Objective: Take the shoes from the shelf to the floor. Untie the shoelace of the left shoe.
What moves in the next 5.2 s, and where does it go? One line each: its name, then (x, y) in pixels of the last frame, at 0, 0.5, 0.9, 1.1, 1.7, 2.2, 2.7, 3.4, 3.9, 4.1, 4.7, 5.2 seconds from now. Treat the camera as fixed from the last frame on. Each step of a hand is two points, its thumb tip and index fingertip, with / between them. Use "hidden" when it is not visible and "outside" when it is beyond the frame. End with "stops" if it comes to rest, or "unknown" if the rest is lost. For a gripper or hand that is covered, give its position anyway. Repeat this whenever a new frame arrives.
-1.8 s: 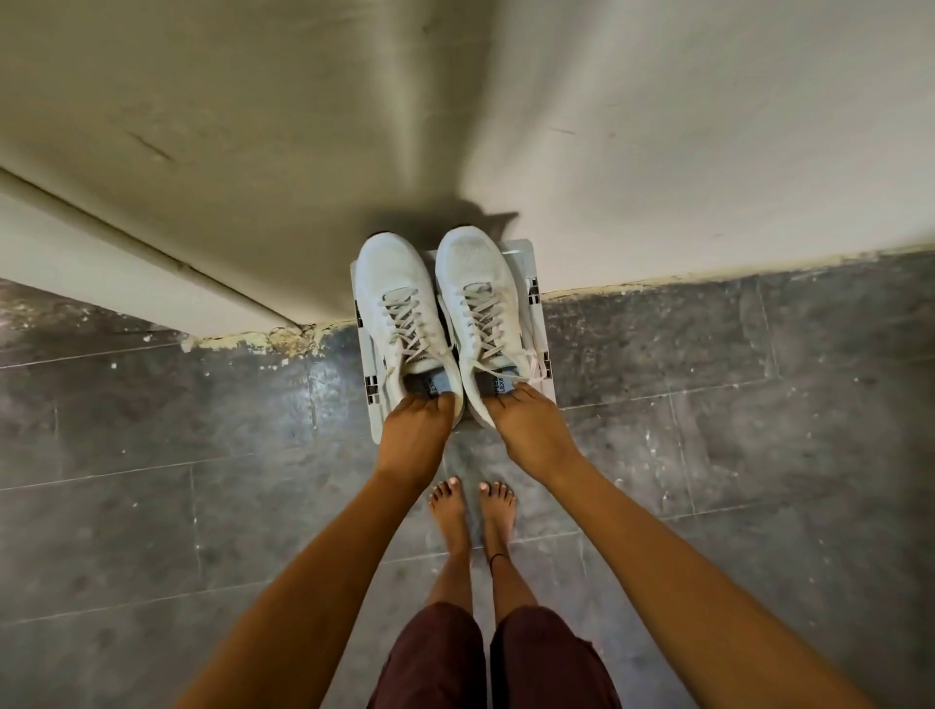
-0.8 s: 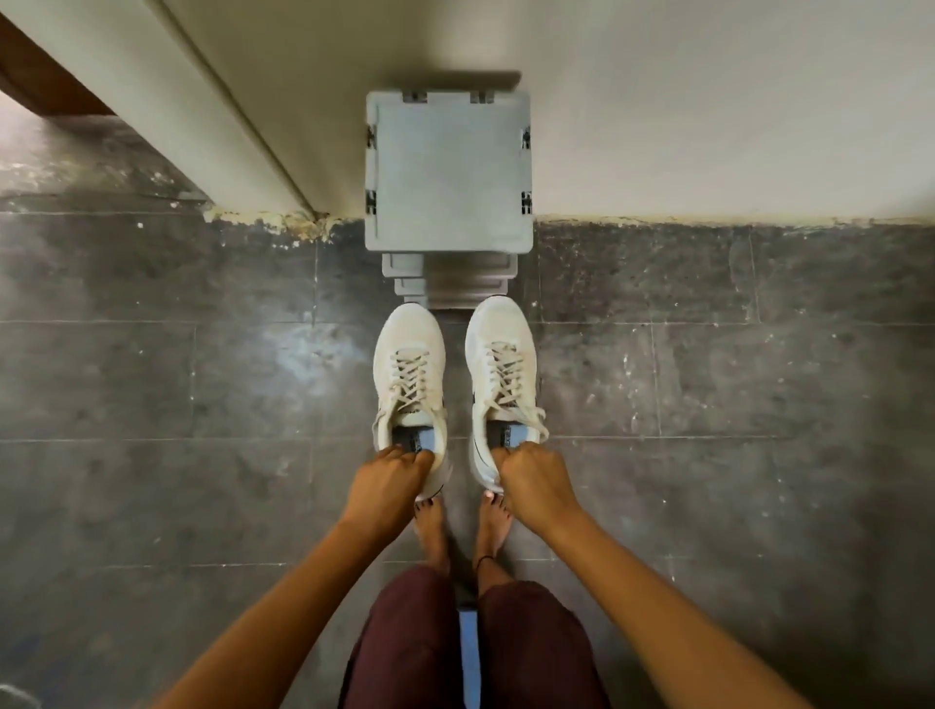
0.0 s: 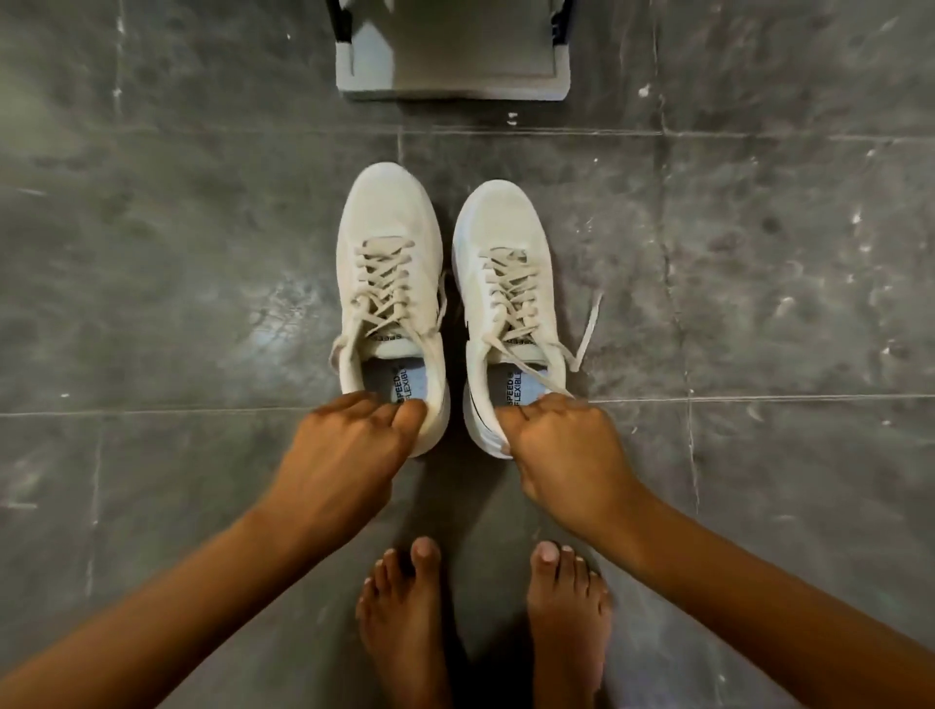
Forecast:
white sneaker: (390, 304) (392, 326) (391, 339) (391, 337) (391, 337) (394, 355) (392, 356) (393, 355) (397, 351) (395, 354) (380, 359) (390, 354)
white sneaker: (508, 314) (508, 332) (510, 362) (506, 364) (507, 332) stops
off-white shoelace: (384, 289) (388, 321) (378, 356) (373, 359) (382, 322) (381, 347) (380, 345) (381, 348) (387, 338) (366, 372) (381, 343) (379, 342)
left hand: (369, 466)/(395, 432) (388, 439)/(401, 415) (379, 475)/(397, 413) (324, 426)/(342, 384) (375, 370)/(352, 334) (336, 379)/(325, 376) (305, 363)/(304, 346) (365, 388)/(332, 386) (374, 371)/(366, 356) (345, 238)/(343, 254) (411, 359)/(401, 363) (376, 381)/(376, 347)
right hand: (540, 497)/(525, 457) (511, 439)/(512, 408) (516, 482)/(495, 421) (491, 464)/(459, 400) (400, 360)/(410, 318) (402, 381)/(408, 329) (403, 387)/(402, 339) (420, 339)/(431, 345) (406, 390)/(409, 325) (404, 396)/(404, 346) (431, 377)/(412, 342) (423, 370)/(420, 326)

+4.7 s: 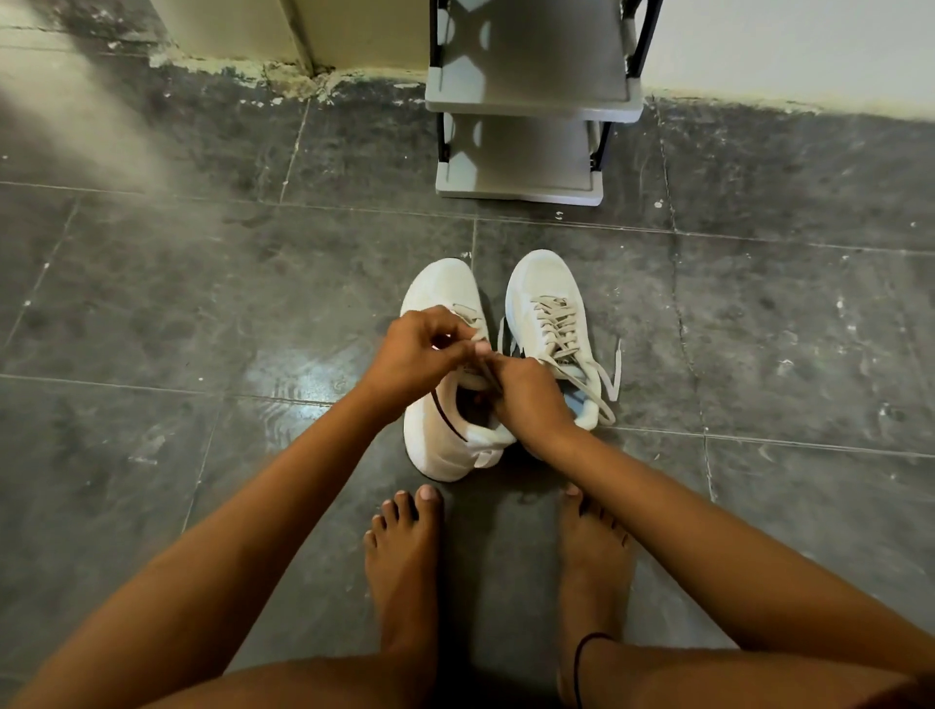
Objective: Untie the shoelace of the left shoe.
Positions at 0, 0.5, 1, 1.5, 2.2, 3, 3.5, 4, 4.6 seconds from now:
left hand: (486, 349)/(478, 350) (450, 375)/(451, 352) (470, 329)/(467, 331) (464, 350)/(457, 350) (460, 362)/(455, 358) (462, 349)/(463, 345) (444, 364)/(442, 360) (443, 366)/(435, 349) (440, 371)/(430, 368)
right hand: (491, 379)/(477, 354) (485, 373)/(485, 342) (492, 367)/(481, 326) (475, 375)/(473, 337) (482, 376)/(479, 332) (484, 377)/(470, 349) (470, 366)/(473, 340) stops

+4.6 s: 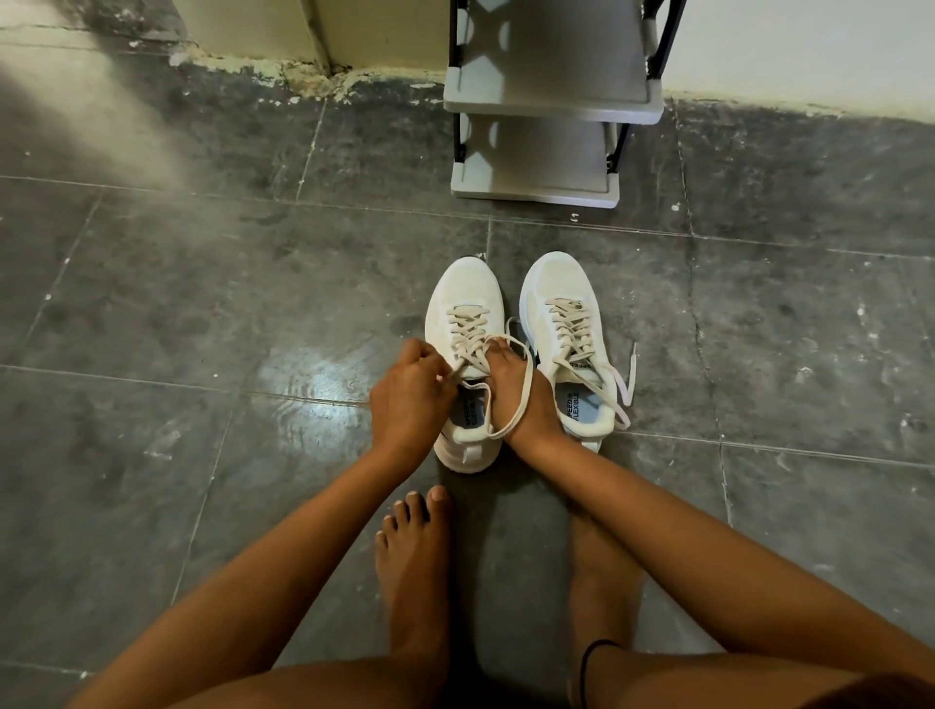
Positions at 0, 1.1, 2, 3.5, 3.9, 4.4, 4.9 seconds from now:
white sneaker: (466, 361) (467, 362) (463, 362) (444, 359) (458, 357) stops
off-white shoelace: (467, 342) (467, 341) (459, 338) (447, 335) (461, 335) stops
left hand: (455, 372)/(444, 368) (459, 371)/(442, 354) (454, 377)/(439, 373) (411, 354)/(406, 357) (428, 350)/(424, 353) (446, 358)/(432, 354) (442, 360)/(432, 368)
right hand: (486, 372)/(487, 334) (493, 383)/(494, 358) (462, 349)/(472, 350) (542, 353)/(544, 311) (552, 347)/(561, 310) (475, 377)/(481, 367) (478, 390)/(481, 368)

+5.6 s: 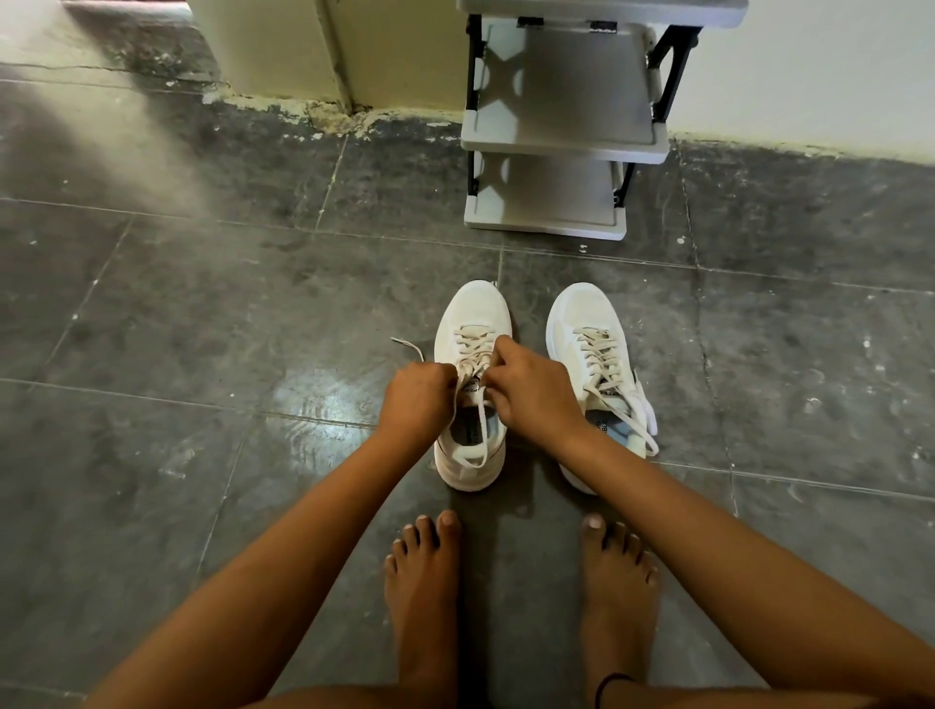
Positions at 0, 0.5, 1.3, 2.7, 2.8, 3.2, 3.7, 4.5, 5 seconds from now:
left hand: (447, 385)/(447, 386) (444, 385)/(447, 390) (449, 387)/(449, 388) (459, 359)/(466, 357) (470, 372)/(471, 364) (474, 361)/(466, 359) (474, 355)/(473, 353) (477, 366)/(478, 351) (491, 348)/(483, 338)
right hand: (483, 382)/(486, 378) (484, 388)/(486, 379) (462, 356)/(465, 355) (491, 399)/(505, 364) (496, 398)/(504, 359) (498, 403)/(496, 357) stops

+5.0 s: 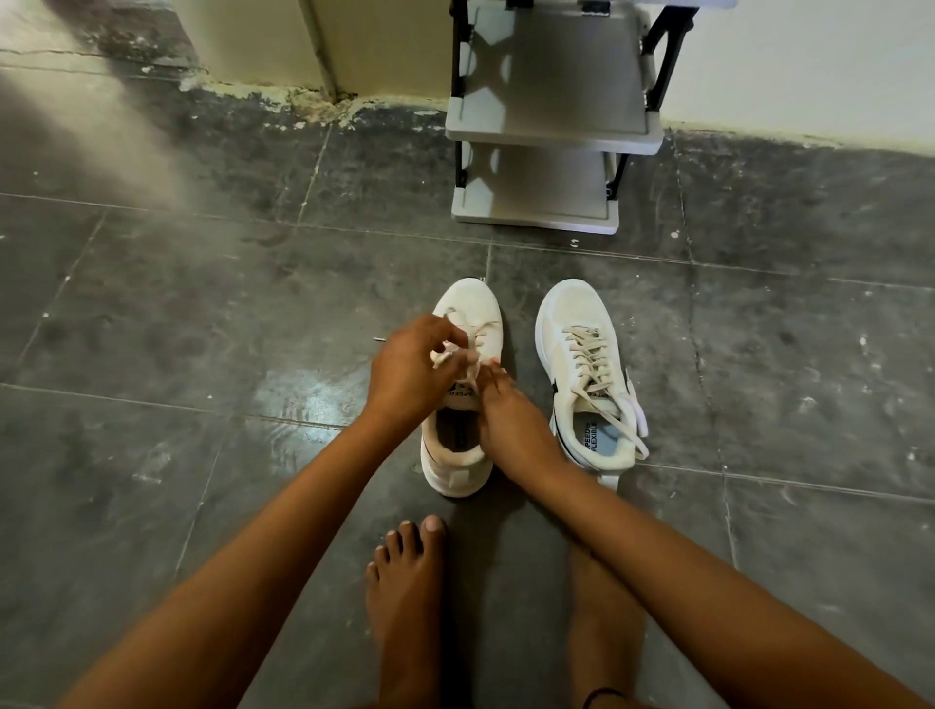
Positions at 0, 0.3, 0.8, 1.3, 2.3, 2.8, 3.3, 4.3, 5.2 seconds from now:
left hand: (475, 350)/(467, 339) (462, 367)/(465, 361) (453, 375)/(462, 361) (463, 360)/(463, 344) (460, 383)/(441, 368) (443, 374)/(430, 381) (440, 385)/(433, 386) (453, 392)/(440, 384) (433, 378)/(425, 379)
right hand: (482, 403)/(480, 354) (483, 405)/(484, 356) (480, 406)/(478, 360) (479, 402)/(481, 356) (477, 388)/(488, 360) (481, 376)/(473, 365) (465, 364)/(465, 355) (471, 373)/(472, 362) (426, 361)/(435, 364)

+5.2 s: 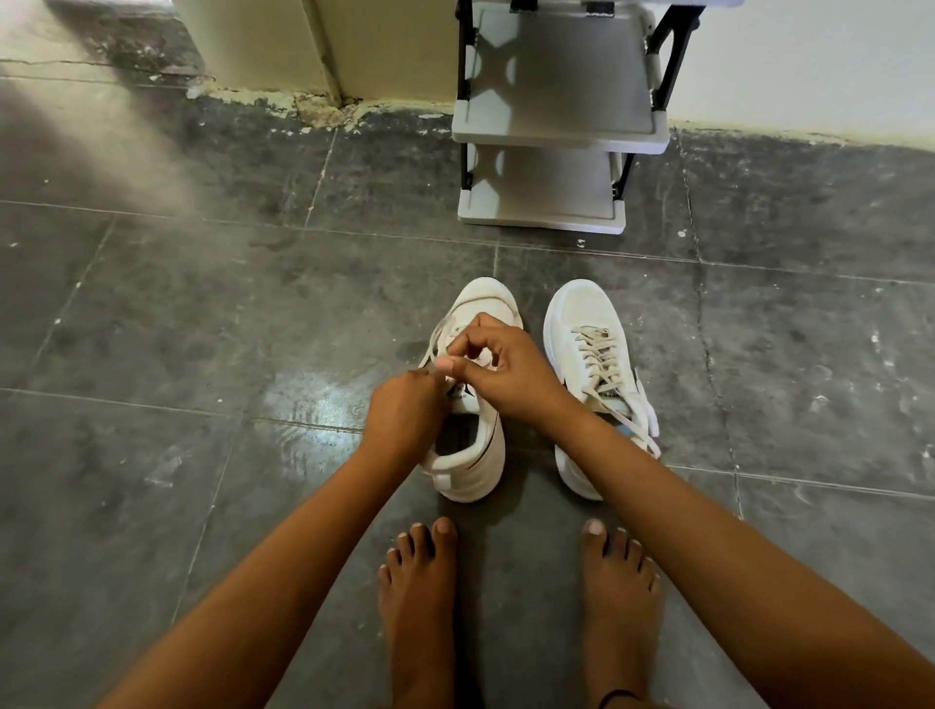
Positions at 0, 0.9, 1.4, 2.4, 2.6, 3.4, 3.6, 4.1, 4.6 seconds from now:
off-white shoelace: (462, 351) (473, 362) (465, 359) (476, 358) (475, 355) (484, 350) stops
left hand: (442, 379)/(434, 380) (432, 378)/(424, 385) (451, 388)/(440, 390) (467, 380)/(456, 359) (468, 369)/(457, 360) (477, 345)/(468, 340) (474, 361)/(468, 358) (470, 366)/(467, 361) (475, 370)/(475, 359)
right hand: (437, 361)/(446, 365) (462, 393)/(472, 376) (474, 394)/(475, 386) (493, 406)/(510, 347) (486, 412)/(500, 354) (498, 407)/(496, 350) (498, 405)/(497, 351) (494, 405)/(495, 354) (486, 405)/(493, 357)

